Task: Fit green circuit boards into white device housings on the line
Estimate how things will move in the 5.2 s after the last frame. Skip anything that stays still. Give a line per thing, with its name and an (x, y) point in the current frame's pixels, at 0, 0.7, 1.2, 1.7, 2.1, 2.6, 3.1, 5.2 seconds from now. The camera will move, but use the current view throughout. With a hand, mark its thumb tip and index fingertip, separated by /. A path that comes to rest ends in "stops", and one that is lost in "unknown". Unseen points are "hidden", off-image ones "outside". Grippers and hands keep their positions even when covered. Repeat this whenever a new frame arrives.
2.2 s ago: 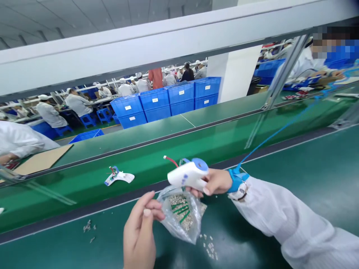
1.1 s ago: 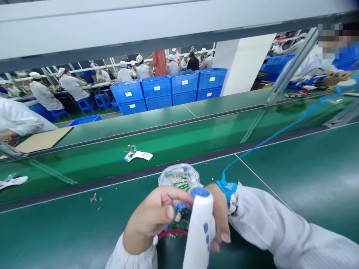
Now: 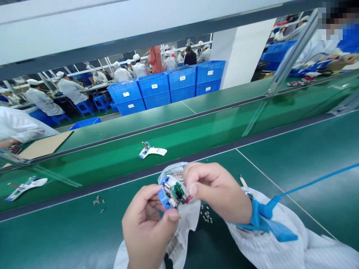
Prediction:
white device housing with green circuit board: (181, 200) (180, 201) (180, 201) (180, 200) (178, 196) (175, 200) (173, 197) (179, 202)
left hand: (179, 206)/(163, 187) (164, 193)/(157, 177) (170, 205)/(167, 180) (175, 205)/(171, 179) (175, 214)/(175, 182) (181, 202)/(163, 187) (167, 199)/(165, 188) unknown
right hand: (183, 185)/(192, 197) (182, 188)/(182, 204) (182, 195)/(187, 214) (184, 195)/(194, 213) (185, 196)/(203, 217) (184, 194)/(187, 213) (183, 196)/(186, 217) (193, 202)/(195, 224)

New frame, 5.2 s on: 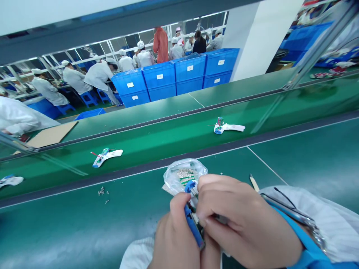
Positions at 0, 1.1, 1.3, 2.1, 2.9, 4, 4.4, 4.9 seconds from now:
white device housing with green circuit board: (194, 209) (232, 110) stops
white device housing with green circuit board: (227, 127) (226, 124) (218, 171) (219, 226) (188, 194) (193, 198) (195, 201) (190, 201)
right hand: (208, 207)/(210, 232) (229, 126)/(230, 122) (215, 148)/(214, 149) (203, 201)/(200, 207) (178, 198)/(193, 204) (189, 184)/(199, 202) (195, 190)/(206, 211) (193, 192)/(205, 210)

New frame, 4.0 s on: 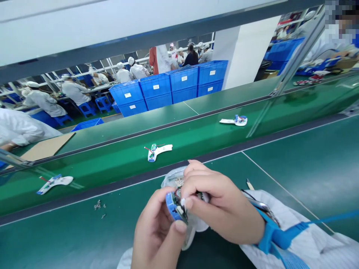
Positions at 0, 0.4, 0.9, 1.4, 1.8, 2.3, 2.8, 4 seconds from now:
white device housing with green circuit board: (186, 207) (189, 209) (185, 210) (182, 223) (181, 227) (223, 131) (277, 115) (277, 115)
white device housing with green circuit board: (158, 151) (158, 151) (158, 151) (158, 151) (158, 151) (158, 151) (187, 134) (184, 202)
left hand: (184, 212)/(175, 188) (187, 218)/(182, 191) (186, 215)/(178, 190) (183, 218)/(175, 201) (177, 215)/(175, 205) (191, 212)/(184, 181) (182, 200)/(181, 183) (177, 210)/(173, 191)
right hand: (184, 194)/(193, 211) (188, 199)/(200, 220) (188, 201)/(200, 219) (190, 210)/(197, 238) (191, 213)/(191, 241) (219, 121)/(216, 123) (187, 141)/(188, 138) (200, 194)/(185, 189)

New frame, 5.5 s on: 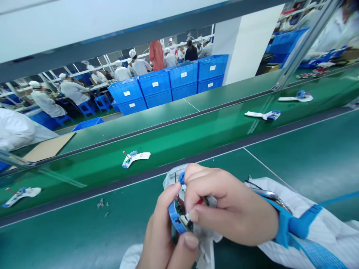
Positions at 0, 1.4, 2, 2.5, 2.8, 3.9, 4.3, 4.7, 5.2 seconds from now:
white device housing with green circuit board: (191, 213) (177, 222) (193, 193) (264, 109) stops
white device housing with green circuit board: (135, 158) (135, 158) (135, 158) (135, 158) (163, 147) hidden hidden hidden hidden
left hand: (192, 228)/(177, 185) (177, 214)/(161, 196) (191, 211)/(165, 173) (190, 201)/(190, 187) (170, 192)/(167, 176) (152, 194)/(158, 180) (156, 187)/(154, 177) (173, 189)/(167, 179) (160, 208)/(158, 187)
right hand: (189, 205)/(199, 223) (192, 215)/(196, 245) (193, 170)/(191, 174) (177, 143)/(177, 139) (171, 155)/(171, 152) (194, 180)/(178, 168) (186, 190)/(174, 191) (185, 173)/(177, 181) (174, 201)/(182, 222)

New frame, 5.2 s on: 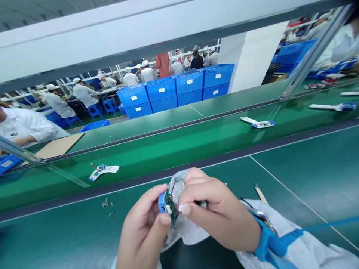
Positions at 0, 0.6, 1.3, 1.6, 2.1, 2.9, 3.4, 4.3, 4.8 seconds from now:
white device housing with green circuit board: hidden hidden hidden (179, 213) (183, 201) (206, 134) stops
white device housing with green circuit board: (104, 170) (104, 170) (104, 170) (104, 170) (104, 170) (104, 170) (132, 161) (107, 194) hidden
left hand: (167, 206)/(166, 187) (183, 223)/(183, 192) (184, 210)/(170, 196) (181, 212)/(169, 197) (185, 208)/(180, 188) (188, 225)/(192, 198) (153, 197)/(155, 185) unknown
right hand: (181, 201)/(188, 221) (189, 212)/(208, 232) (187, 207)/(203, 228) (192, 210)/(194, 229) (191, 201)/(194, 219) unknown

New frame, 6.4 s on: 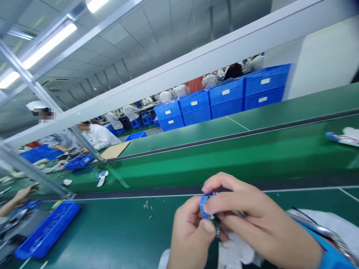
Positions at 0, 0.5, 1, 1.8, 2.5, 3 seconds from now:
left hand: (209, 221)/(222, 205) (211, 223)/(222, 207) (199, 213)/(207, 200) (198, 216)/(194, 191) (211, 229)/(205, 198) (223, 232)/(211, 203)

